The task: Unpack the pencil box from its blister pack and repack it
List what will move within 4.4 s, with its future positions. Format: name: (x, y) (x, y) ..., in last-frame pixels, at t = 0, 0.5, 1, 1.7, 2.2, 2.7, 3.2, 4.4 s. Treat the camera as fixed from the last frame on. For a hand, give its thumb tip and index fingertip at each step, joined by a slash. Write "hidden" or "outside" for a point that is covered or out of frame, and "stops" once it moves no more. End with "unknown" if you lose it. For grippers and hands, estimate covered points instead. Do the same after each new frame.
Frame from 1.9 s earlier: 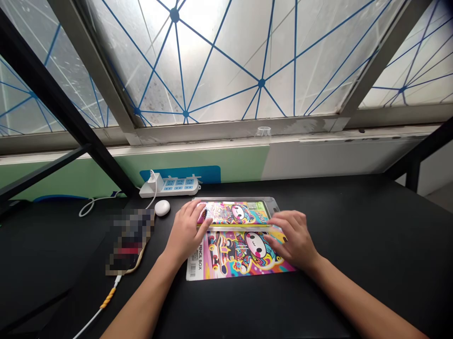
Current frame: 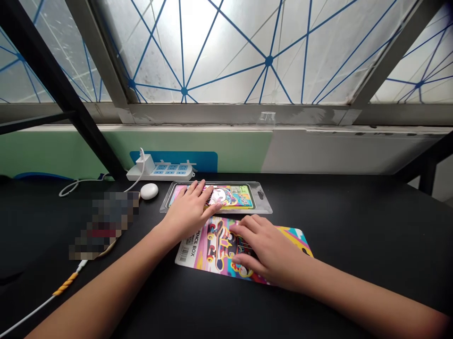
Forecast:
colorful cartoon pencil box: (214, 197) (217, 196) (215, 210) (218, 212) (218, 211) (229, 217) (244, 212) hidden
clear plastic blister tray: (216, 198) (218, 197) (215, 212) (218, 214) (218, 213) (229, 220) (246, 215) hidden
printed cardboard backing card: (242, 250) (255, 285) (302, 222) (312, 221) (313, 216) (301, 229) (312, 220) (249, 215)
left hand: (221, 205)/(214, 188) (221, 203)/(216, 186) (221, 210)/(222, 198) (223, 211)/(225, 196) (223, 211)/(224, 196) (234, 211)/(237, 200) (193, 177)/(203, 172) (203, 200)/(205, 182)
right hand: (232, 258)/(230, 234) (237, 250)/(248, 244) (278, 201)/(290, 208) (271, 201)/(275, 206) (275, 197)/(279, 202) (261, 202)/(265, 208) (278, 201)/(279, 202) (232, 210)/(231, 195)

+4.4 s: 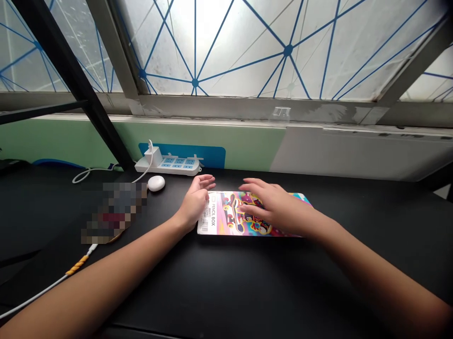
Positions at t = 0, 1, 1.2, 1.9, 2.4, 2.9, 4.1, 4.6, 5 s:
colorful cartoon pencil box: hidden hidden (241, 201) (232, 216) (234, 218) (233, 208) (247, 200) hidden hidden
clear plastic blister tray: hidden hidden (244, 205) (236, 219) (238, 221) (236, 211) (249, 200) hidden hidden
printed cardboard backing card: (256, 214) (260, 210) (253, 212) (239, 227) (239, 231) (237, 224) (254, 188) (244, 205) (241, 201)
left hand: (210, 195)/(212, 177) (197, 168)/(208, 177) (194, 157)/(209, 169) (227, 214)/(229, 203) (227, 213)/(228, 203) (229, 229)/(233, 192) (235, 210)/(240, 181) (235, 219)/(228, 208) (237, 222)/(230, 188)
right hand: (239, 207)/(238, 192) (254, 203)/(263, 193) (254, 214)/(259, 217) (231, 245)/(238, 238) (240, 234)/(241, 201) (238, 226)/(244, 191) (252, 212)/(259, 190) (244, 226)/(239, 205) (236, 239)/(234, 200)

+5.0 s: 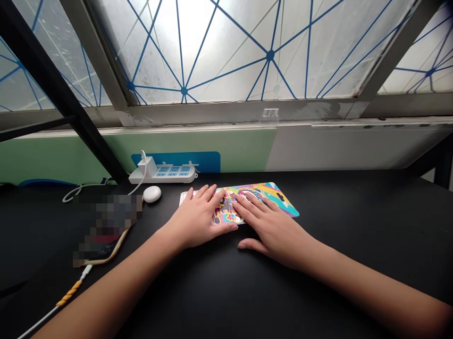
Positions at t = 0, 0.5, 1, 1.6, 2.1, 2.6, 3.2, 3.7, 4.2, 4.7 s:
colorful cartoon pencil box: hidden hidden hidden hidden hidden hidden hidden (212, 219) (216, 212) (213, 205)
printed cardboard backing card: (239, 204) (244, 211) (249, 216) (262, 216) (276, 216) (269, 211) (267, 212) (279, 211) (280, 206) (281, 207)
left hand: (237, 227)/(227, 192) (241, 233)/(231, 196) (237, 247)/(232, 198) (234, 245)/(232, 196) (239, 246)/(235, 197) (233, 241)/(231, 191) (228, 242)/(229, 192) (230, 241)/(231, 194) (230, 228)/(227, 195) (226, 206)/(220, 188)
right hand: (238, 244)/(232, 204) (258, 252)/(243, 211) (232, 264)/(223, 214) (260, 243)/(254, 220) (244, 241)/(234, 213) (237, 250)/(232, 206) (253, 230)/(255, 213) (242, 248)/(229, 209) (244, 233)/(234, 208) (241, 226)/(228, 205)

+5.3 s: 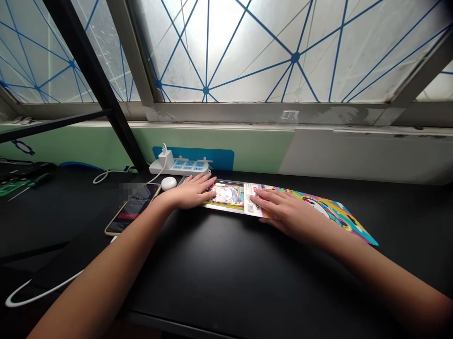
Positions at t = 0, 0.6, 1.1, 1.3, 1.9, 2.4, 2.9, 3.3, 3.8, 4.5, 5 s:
colorful cartoon pencil box: (222, 194) (228, 196) (230, 198) (227, 197) (220, 194) (233, 197) (235, 198) stops
clear plastic blister tray: (223, 196) (231, 198) (231, 199) (228, 199) (221, 195) (237, 199) (239, 200) stops
printed cardboard backing card: (304, 210) (308, 212) (307, 212) (304, 214) (327, 203) (260, 256) (261, 243) (253, 238) (251, 239) (248, 236) (247, 230)
left hand: (217, 193)/(216, 178) (221, 192)/(221, 179) (238, 204)/(240, 192) (236, 200)/(238, 194) (228, 198)/(235, 188) (229, 187)/(239, 188) (224, 196)/(230, 191) (226, 193)/(231, 188) (229, 200)/(232, 189) (232, 212)/(232, 187) (234, 204)/(233, 186)
right hand: (262, 216)/(250, 200) (262, 231)/(254, 196) (263, 231)/(251, 194) (265, 231)/(252, 194) (296, 217)/(279, 185) (211, 288)/(204, 257) (221, 288)/(213, 245) (220, 273)/(207, 239) (227, 266)/(210, 239) (221, 256)/(209, 237) (218, 245)/(208, 232)

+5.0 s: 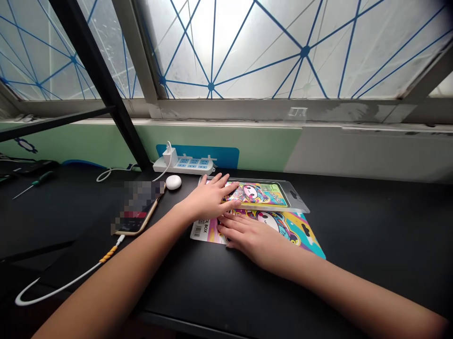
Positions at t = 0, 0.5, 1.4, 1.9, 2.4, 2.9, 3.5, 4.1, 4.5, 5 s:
colorful cartoon pencil box: (245, 195) (247, 196) (247, 196) (247, 196) (245, 194) (248, 184) (258, 240) (258, 239) (264, 246) (265, 235)
left hand: (242, 203)/(239, 185) (238, 202)/(240, 186) (241, 202)/(239, 184) (234, 192)/(235, 181) (230, 187)/(228, 171) (224, 191)/(228, 172) (207, 256)/(216, 225) (203, 259)/(206, 209) (202, 261)/(205, 206) (210, 244)/(212, 218)
right hand: (227, 244)/(216, 231) (231, 239)/(218, 230) (267, 204)/(265, 188) (268, 205)/(268, 189) (270, 207)/(274, 192) (274, 194)/(274, 179) (299, 263)/(296, 253) (303, 253)/(296, 231) (314, 218)/(307, 221) (322, 251)/(305, 235)

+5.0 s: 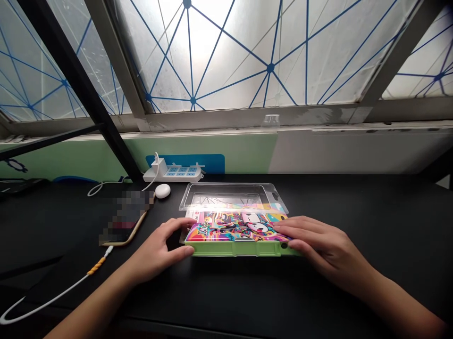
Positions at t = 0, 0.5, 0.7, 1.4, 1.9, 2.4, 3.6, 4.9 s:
colorful cartoon pencil box: (242, 233) (241, 241) (241, 240) (236, 235) (234, 235) (230, 239) (238, 239) (228, 194)
left hand: (192, 246)/(196, 222) (184, 227)/(199, 230) (189, 233)/(199, 232) (196, 263)/(196, 223) (196, 265)/(196, 222) (184, 251)/(198, 223) (180, 233)/(191, 213) (207, 201)/(200, 181)
right hand: (290, 242)/(274, 229) (280, 239)/(275, 221) (274, 229)/(269, 222) (237, 228)/(235, 222) (238, 222)/(234, 221) (243, 232)/(233, 227) (290, 257)/(276, 226) (258, 200)/(258, 190)

